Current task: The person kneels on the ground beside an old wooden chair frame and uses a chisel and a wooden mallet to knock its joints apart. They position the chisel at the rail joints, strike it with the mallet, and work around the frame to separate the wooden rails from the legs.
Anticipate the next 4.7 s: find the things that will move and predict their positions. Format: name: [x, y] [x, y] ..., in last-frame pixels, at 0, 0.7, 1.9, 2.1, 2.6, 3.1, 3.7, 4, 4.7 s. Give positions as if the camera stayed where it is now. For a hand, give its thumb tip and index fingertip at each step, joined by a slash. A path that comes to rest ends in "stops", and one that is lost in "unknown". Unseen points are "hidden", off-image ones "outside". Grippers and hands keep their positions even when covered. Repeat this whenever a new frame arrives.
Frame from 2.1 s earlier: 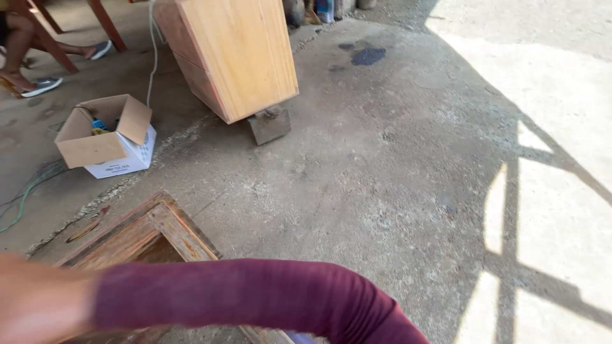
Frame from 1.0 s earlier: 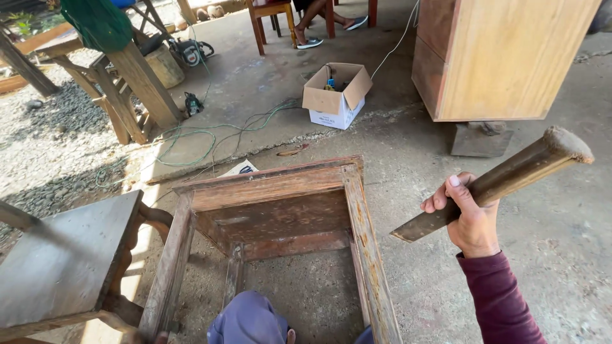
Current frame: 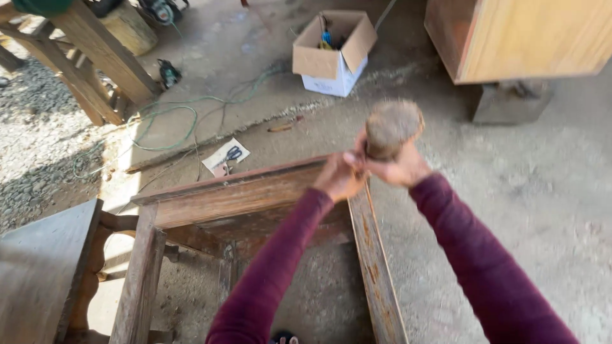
large chisel with a flat steel blade and wooden handle: [382, 141] [375, 121] [363, 177] [370, 204] [390, 262] [364, 144] [358, 128] [360, 123] [352, 157]
left hand: [366, 172]/[364, 166] [359, 154]/[356, 147] [363, 205]/[367, 190] [370, 227]/[379, 207] [391, 292]/[400, 254] [362, 171]/[366, 148] [363, 152]/[361, 126] [374, 146]/[356, 113] [383, 177]/[379, 151]
right hand: [349, 161]/[360, 153] [341, 134]/[355, 133] [342, 199]/[350, 182] [346, 225]/[351, 202] [363, 297]/[366, 273] [333, 169]/[346, 134] [330, 143]/[342, 132] [327, 139]/[341, 130] [333, 177]/[354, 130]

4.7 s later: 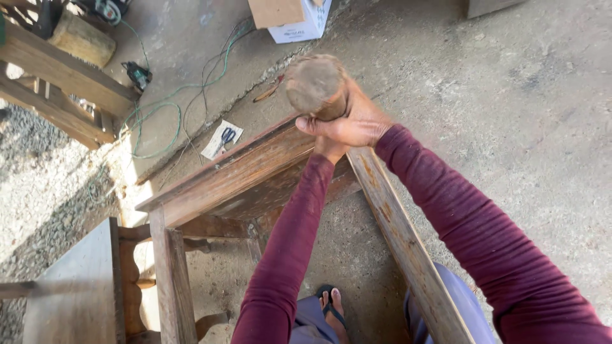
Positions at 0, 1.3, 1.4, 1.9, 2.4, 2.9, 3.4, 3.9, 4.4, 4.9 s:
large chisel with a flat steel blade and wooden handle: [323, 103] [419, 206] [431, 174] [322, 188] [298, 229] [265, 156] [302, 99] [300, 88] [316, 99] [314, 120]
left hand: [365, 116]/[354, 90] [444, 247]/[434, 203] [445, 252]/[434, 222] [387, 236]/[389, 227] [391, 289]/[392, 260] [349, 169]/[347, 160] [338, 116]/[332, 108] [340, 113]/[331, 107] [342, 115]/[337, 108] [342, 127]/[338, 122]
right hand: [300, 129]/[312, 72] [382, 260]/[388, 213] [385, 224]/[399, 215] [436, 192]/[410, 194] [396, 284]/[394, 294] [409, 305]/[426, 267] [420, 302]/[417, 235] [424, 302]/[421, 234] [422, 296]/[423, 232] [422, 296]/[422, 232]

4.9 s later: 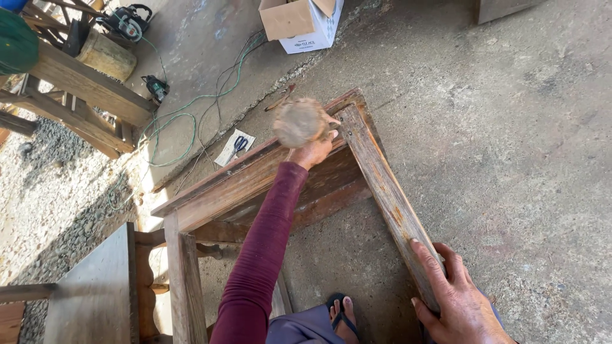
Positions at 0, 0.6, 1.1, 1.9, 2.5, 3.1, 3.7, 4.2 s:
large chisel with a flat steel blade and wooden handle: [308, 127] [290, 127] [296, 114] [299, 103] [303, 101] [298, 113] [320, 129] [310, 107]
left hand: [335, 134]/[332, 129] [335, 143]/[337, 137] [333, 127]/[333, 120] [336, 125]/[333, 118] [333, 122]/[330, 116] [334, 132]/[333, 127] [344, 152]/[340, 142] [342, 133]/[338, 131]

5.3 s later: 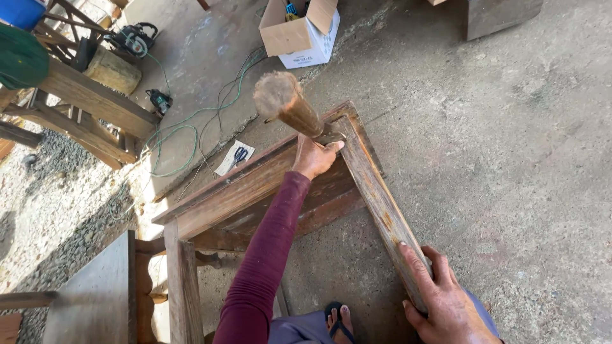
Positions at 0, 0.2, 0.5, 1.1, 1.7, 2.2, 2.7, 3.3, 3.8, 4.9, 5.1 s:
large chisel with a flat steel blade and wooden handle: [303, 117] [319, 151] [315, 162] [301, 117] [305, 124] [312, 197] [301, 152] [289, 210] [291, 175] [294, 209] [288, 228]
left hand: [340, 144]/[334, 136] [346, 153]/[346, 148] [347, 166]/[350, 161] [341, 144]/[335, 137] [332, 136]/[327, 130] [345, 178]/[348, 173] [338, 152]/[336, 146] [352, 190]/[352, 186] [334, 165]/[333, 161] [350, 185]/[351, 182] [356, 196]/[353, 191]

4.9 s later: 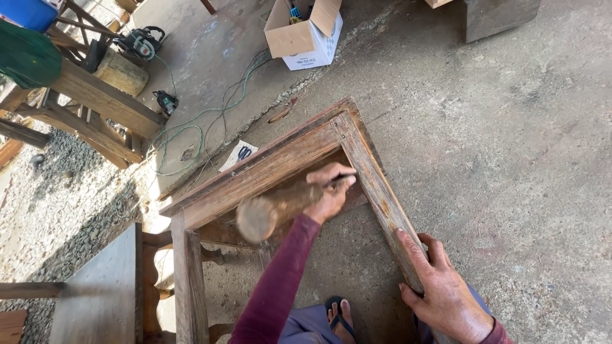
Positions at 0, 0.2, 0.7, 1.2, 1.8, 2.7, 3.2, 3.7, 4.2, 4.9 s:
large chisel with a flat steel blade and wooden handle: [298, 198] [292, 214] [307, 203] [286, 175] [308, 265] [289, 184] [296, 228] [309, 292] [279, 190] [291, 222]
left hand: [353, 175]/[354, 172] [358, 184]/[356, 180] [338, 153]/[333, 149] [337, 156]/[334, 149] [367, 222]/[366, 217] [333, 153]/[328, 146] [354, 192]/[352, 190] [373, 251]/[371, 243] [321, 158]/[314, 154] [350, 192]/[348, 188]

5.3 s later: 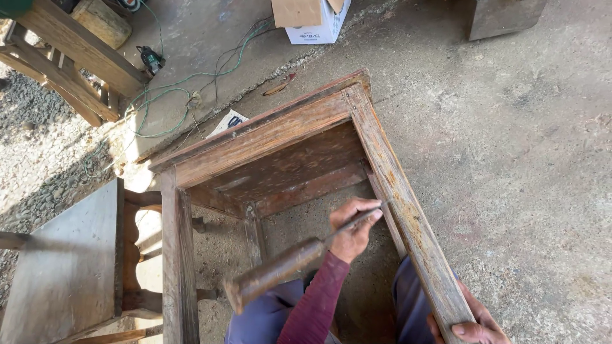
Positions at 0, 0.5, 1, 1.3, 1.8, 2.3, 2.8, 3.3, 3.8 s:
large chisel with a flat steel blade and wooden handle: [314, 248] [288, 225] [304, 117] [309, 126] [323, 201] [351, 297] [308, 147] [324, 197] [342, 279]
left hand: [379, 209]/[377, 204] [366, 202]/[368, 199] [343, 114]/[341, 110] [355, 128]/[355, 122] [383, 178]/[382, 175] [401, 255]/[407, 249] [358, 147]/[359, 141] [376, 172]/[374, 166] [397, 234]/[401, 233]
right hand: [460, 330]/[441, 276] [453, 315]/[442, 273] [448, 309]/[438, 271] [448, 310]/[437, 267] [449, 312]/[435, 260] [449, 317]/[435, 263] [441, 314]/[427, 264] [449, 318]/[430, 264] [442, 316]/[427, 267]

